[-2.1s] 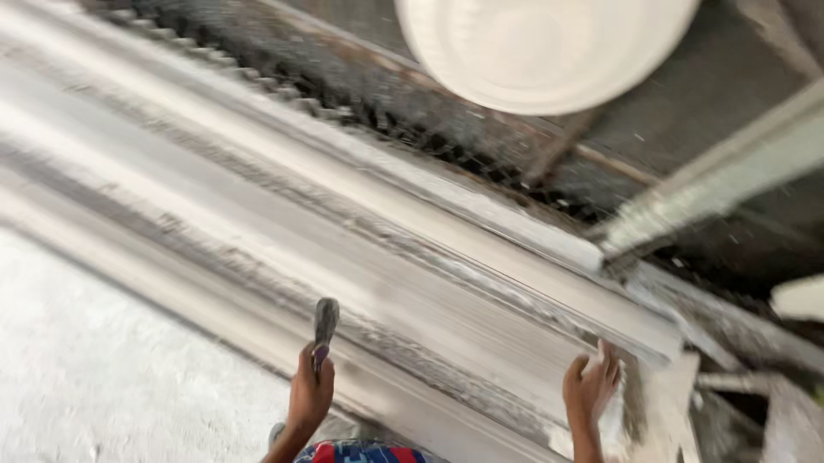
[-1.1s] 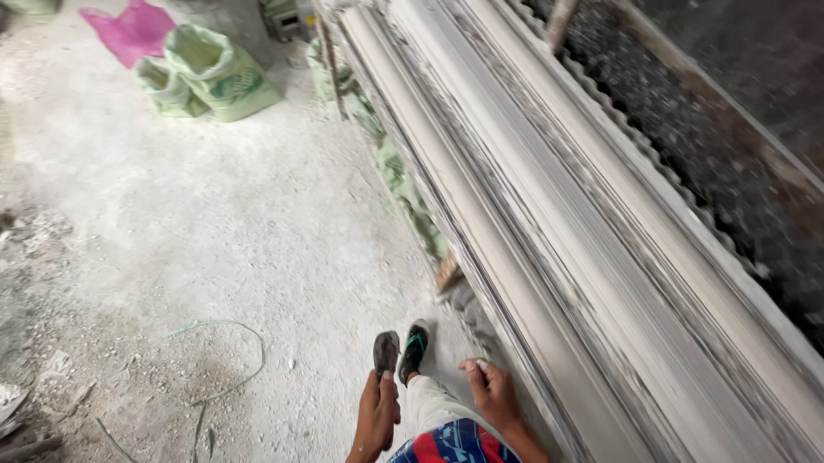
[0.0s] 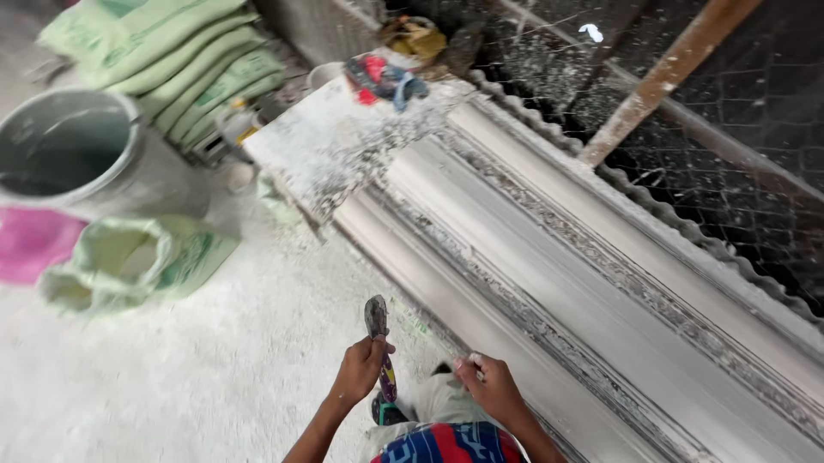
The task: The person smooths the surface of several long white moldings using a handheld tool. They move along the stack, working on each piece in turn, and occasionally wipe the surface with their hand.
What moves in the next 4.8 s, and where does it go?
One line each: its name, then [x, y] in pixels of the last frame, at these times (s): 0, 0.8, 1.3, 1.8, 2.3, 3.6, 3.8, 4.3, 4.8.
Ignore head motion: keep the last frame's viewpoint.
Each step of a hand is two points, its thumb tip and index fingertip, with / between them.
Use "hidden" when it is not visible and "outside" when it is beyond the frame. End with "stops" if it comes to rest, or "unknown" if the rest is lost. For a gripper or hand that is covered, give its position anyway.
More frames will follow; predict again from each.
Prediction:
metal scraper with purple handle: [380, 340] [498, 200] [512, 212] [516, 216] [529, 225] [478, 179] [482, 184] [524, 195] [556, 217]
left hand: [378, 340]/[386, 355] [480, 192]/[474, 172] [489, 207]/[491, 195] [503, 213]/[504, 198] [516, 218]/[515, 210] [471, 189]/[475, 193] [475, 182]/[480, 181] [513, 187]/[519, 198] [541, 208]/[555, 218]
right hand: [459, 363]/[457, 369] [500, 215]/[504, 201] [505, 210]/[510, 201] [519, 223]/[521, 213] [533, 235]/[538, 234] [460, 224]/[482, 198] [566, 283]/[574, 281] [627, 315]/[642, 324] [621, 315]/[641, 325]

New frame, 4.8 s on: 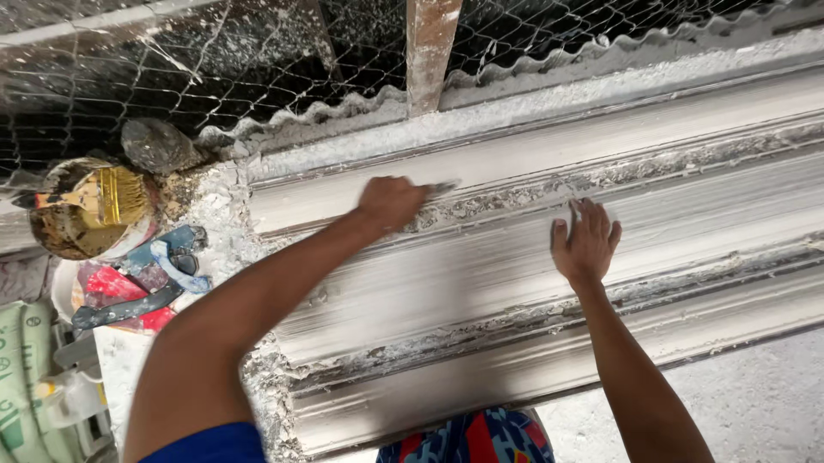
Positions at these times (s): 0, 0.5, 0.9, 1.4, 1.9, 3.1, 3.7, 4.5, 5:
metal scraper with purple handle: [425, 192] [409, 197] [337, 217] [482, 195] [503, 194] [403, 190] [486, 172] [420, 210] [464, 194]
left hand: [405, 201]/[423, 190] [402, 209]/[405, 203] [319, 228]/[351, 203] [469, 203]/[473, 196] [487, 201]/[488, 196] [413, 194]/[402, 185] [493, 181]/[481, 175] [397, 215]/[425, 194] [433, 200]/[467, 186]
right hand: [558, 216]/[574, 197] [554, 215]/[572, 196] [557, 216]/[575, 197] [563, 216]/[579, 196] [549, 215]/[572, 195] [675, 180]/[684, 166] [675, 182]/[686, 167] stops

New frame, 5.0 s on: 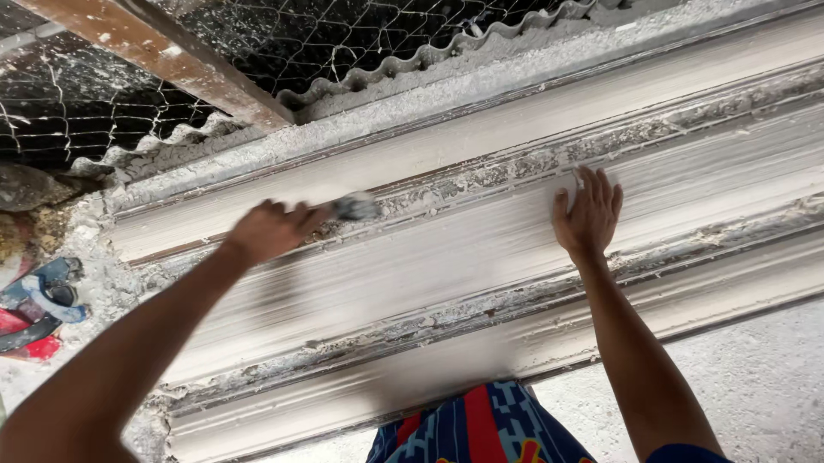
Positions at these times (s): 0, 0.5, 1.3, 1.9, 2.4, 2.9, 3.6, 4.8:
metal scraper with purple handle: [335, 210] [524, 159] [519, 156] [656, 111] [472, 144] [568, 120] [633, 121] [634, 103]
left hand: [303, 218]/[335, 202] [512, 162]/[510, 158] [511, 158]/[509, 158] [633, 123]/[624, 123] [479, 155]/[460, 150] [556, 129]/[561, 111] [601, 138]/[622, 120] [625, 117]/[622, 107]
right hand: [561, 182]/[579, 163] [566, 179]/[581, 160] [562, 184]/[582, 161] [571, 209]/[580, 182] [738, 141]/[744, 119] [739, 141]/[748, 117] [749, 136]/[758, 113] outside

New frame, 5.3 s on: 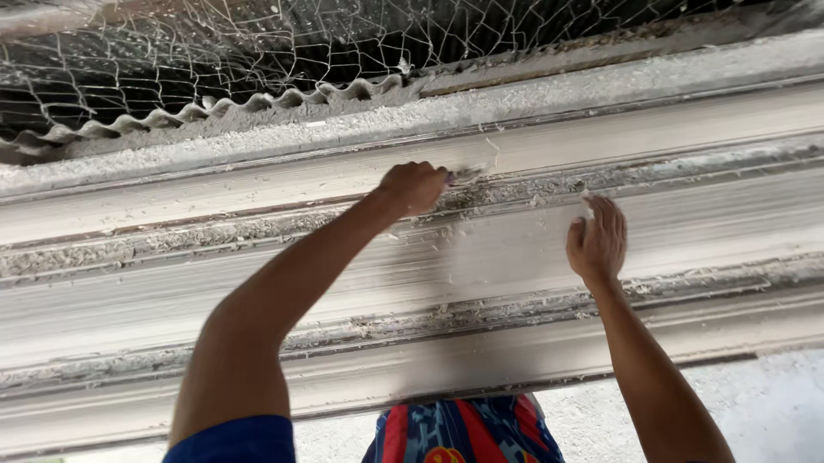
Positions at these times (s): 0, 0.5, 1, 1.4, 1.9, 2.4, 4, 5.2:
metal scraper with purple handle: [452, 177] [465, 170] [317, 210] [502, 192] [364, 200] [578, 150] [579, 175] [646, 149]
left hand: [433, 188]/[429, 188] [447, 181]/[451, 178] [296, 225]/[317, 198] [480, 193]/[489, 184] [348, 209]/[369, 189] [564, 156]/[552, 162] [562, 185]/[578, 169] [620, 157]/[618, 162]
right hand: [580, 218]/[588, 196] [581, 212]/[594, 190] [578, 215]/[590, 193] [579, 213]/[591, 191] [569, 215]/[585, 192] [554, 225]/[565, 204] [703, 196]/[713, 177] [697, 199]/[714, 175]

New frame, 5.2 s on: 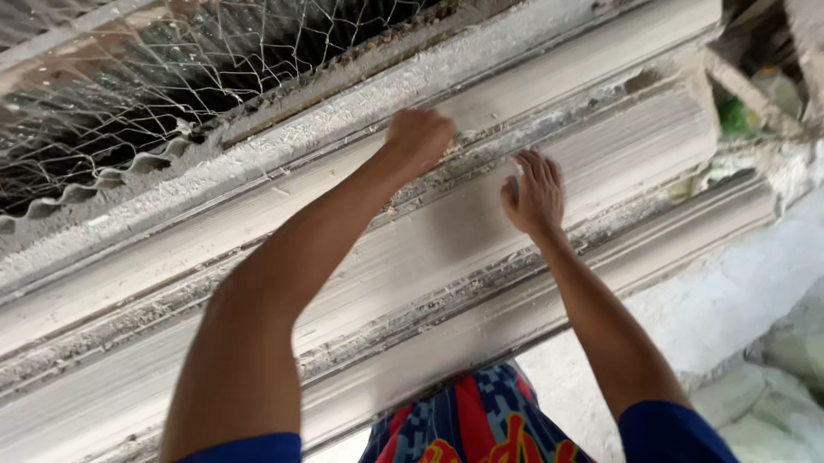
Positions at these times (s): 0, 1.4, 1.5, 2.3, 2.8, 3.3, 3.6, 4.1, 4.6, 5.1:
metal scraper with purple handle: [451, 140] [391, 163] [393, 164] [369, 199] [426, 174] [446, 147] [426, 155] [439, 139] [475, 133] [506, 113]
left hand: [431, 154]/[430, 160] [387, 169]/[386, 166] [400, 167]/[400, 158] [339, 222]/[361, 193] [420, 188]/[433, 165] [440, 165]/[441, 147] [424, 169]/[429, 154] [425, 159]/[431, 146] [450, 150]/[466, 132] [494, 126]/[497, 121]
right hand: [508, 177]/[516, 150] [612, 115]/[619, 92] [610, 119]/[616, 96] [612, 126]/[618, 104] [609, 127]/[618, 102] [608, 132]/[616, 105] [604, 133]/[609, 106] [603, 129]/[611, 103] [607, 123]/[612, 94] [610, 122]/[616, 93]

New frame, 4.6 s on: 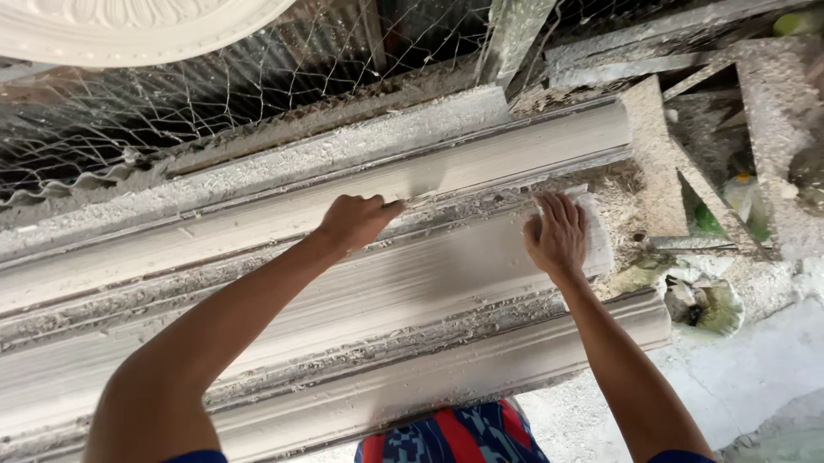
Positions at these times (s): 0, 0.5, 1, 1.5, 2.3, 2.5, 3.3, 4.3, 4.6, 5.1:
metal scraper with purple handle: [399, 206] [433, 191] [491, 169] [474, 201] [620, 158] [567, 168] [569, 167] [308, 396] outside outside
left hand: [371, 217]/[392, 202] [419, 202]/[425, 196] [473, 176]/[480, 175] [453, 207]/[475, 191] [597, 161]/[586, 169] [559, 171]/[560, 168] [570, 165]/[567, 161] [329, 414]/[302, 400] outside outside
right hand: [530, 216]/[539, 190] [530, 217]/[540, 190] [526, 210]/[542, 182] [525, 212]/[539, 187] [560, 215]/[578, 191] [564, 216]/[577, 194] [561, 210]/[574, 186] [442, 287]/[441, 269] [330, 390]/[334, 389] outside

